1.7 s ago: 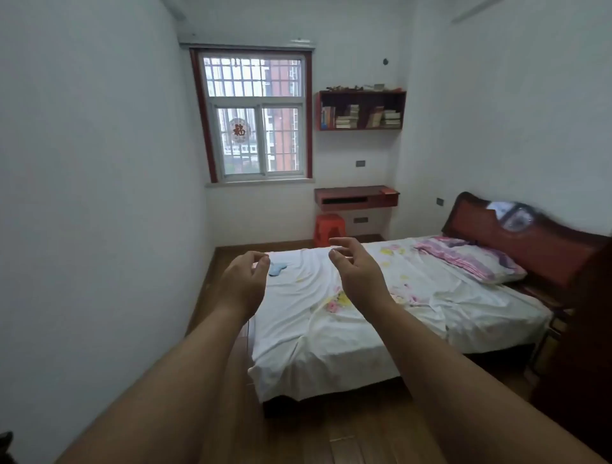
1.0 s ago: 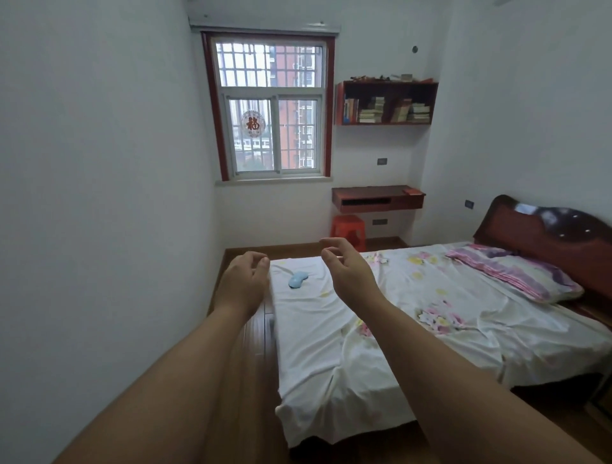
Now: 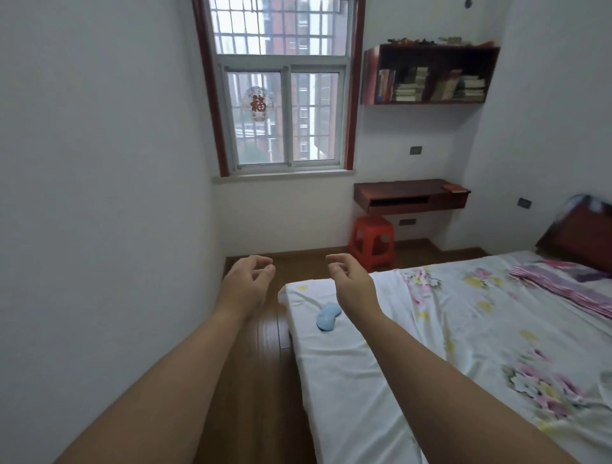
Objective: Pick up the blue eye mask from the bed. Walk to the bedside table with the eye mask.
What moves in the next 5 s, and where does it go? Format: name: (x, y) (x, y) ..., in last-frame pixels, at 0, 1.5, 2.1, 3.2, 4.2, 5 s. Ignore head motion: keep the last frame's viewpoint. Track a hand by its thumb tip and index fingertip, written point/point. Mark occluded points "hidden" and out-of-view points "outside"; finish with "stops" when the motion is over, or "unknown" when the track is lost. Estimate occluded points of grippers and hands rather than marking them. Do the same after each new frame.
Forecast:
blue eye mask: (328, 317) (328, 317) (328, 317) (327, 304) (330, 244) (328, 232)
left hand: (268, 265)/(271, 262) (329, 217)/(333, 217) (328, 262)/(335, 261) (330, 292)/(332, 295) (327, 233)/(328, 236) (338, 227)/(348, 219)
right hand: (335, 265)/(327, 259) (344, 215)/(345, 214) (336, 257)/(338, 256) (332, 304)/(331, 306) (342, 248)/(339, 248) (337, 225)/(337, 229)

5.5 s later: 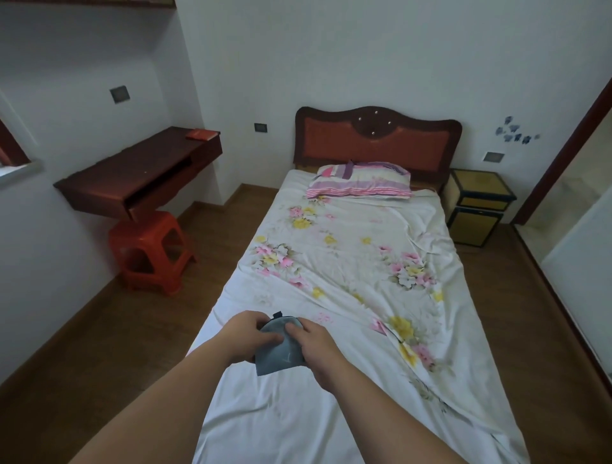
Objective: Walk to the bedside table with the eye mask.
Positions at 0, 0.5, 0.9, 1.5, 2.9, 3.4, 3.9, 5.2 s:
blue eye mask: (279, 348) (292, 339) (322, 326) (463, 373) outside outside outside (605, 175)
left hand: (279, 338)/(274, 338) (294, 326)/(288, 328) (324, 316)/(320, 312) (463, 360)/(461, 352) outside outside outside (602, 170)/(602, 165)
right hand: (288, 325)/(279, 322) (308, 337)/(294, 328) (335, 328)/(326, 316) (478, 373)/(479, 368) outside outside outside (607, 169)/(600, 169)

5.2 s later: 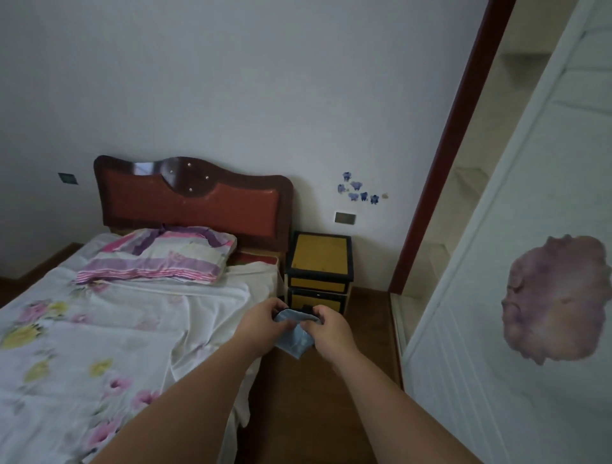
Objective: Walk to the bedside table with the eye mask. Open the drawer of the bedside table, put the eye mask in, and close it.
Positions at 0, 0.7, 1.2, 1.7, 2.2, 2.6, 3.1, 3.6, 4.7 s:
blue eye mask: (295, 333) (305, 257) (300, 236) (317, 256) (329, 268) (330, 271) (327, 275) (327, 281) (317, 286)
yellow drawer with black trim: (318, 285) (318, 285) (318, 285) (318, 285) (318, 285) (313, 287) (314, 289) (313, 300) (313, 303)
left hand: (295, 321)/(290, 314) (304, 248)/(301, 244) (299, 232)/(296, 231) (311, 257)/(304, 255) (309, 275)/(313, 282) (304, 279)/(310, 286) (302, 284)/(311, 289) (299, 297)/(310, 300) (299, 303)/(309, 307)
right hand: (305, 318)/(310, 310) (310, 245)/(314, 242) (303, 229)/(303, 232) (322, 245)/(324, 243) (336, 265)/(338, 261) (336, 268)/(338, 265) (333, 270)/(335, 269) (333, 277)/(338, 276) (329, 282)/(329, 283)

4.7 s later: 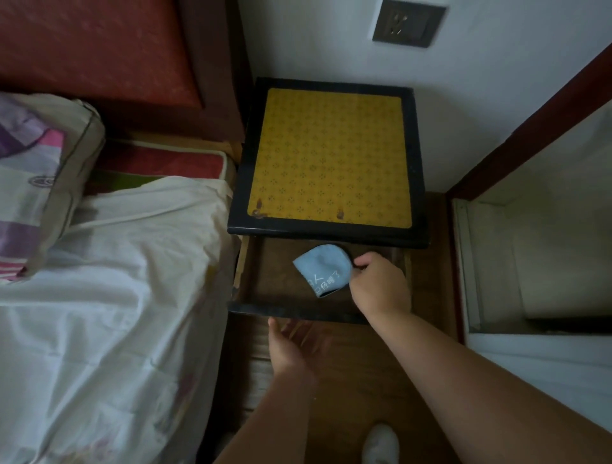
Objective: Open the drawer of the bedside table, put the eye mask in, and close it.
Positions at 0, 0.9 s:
blue eye mask: (324, 269) (330, 247)
yellow drawer with black trim: (316, 307) (324, 269)
left hand: (277, 315)/(304, 315) (302, 274)/(314, 268)
right hand: (360, 262)/(359, 256) (378, 357)/(375, 335)

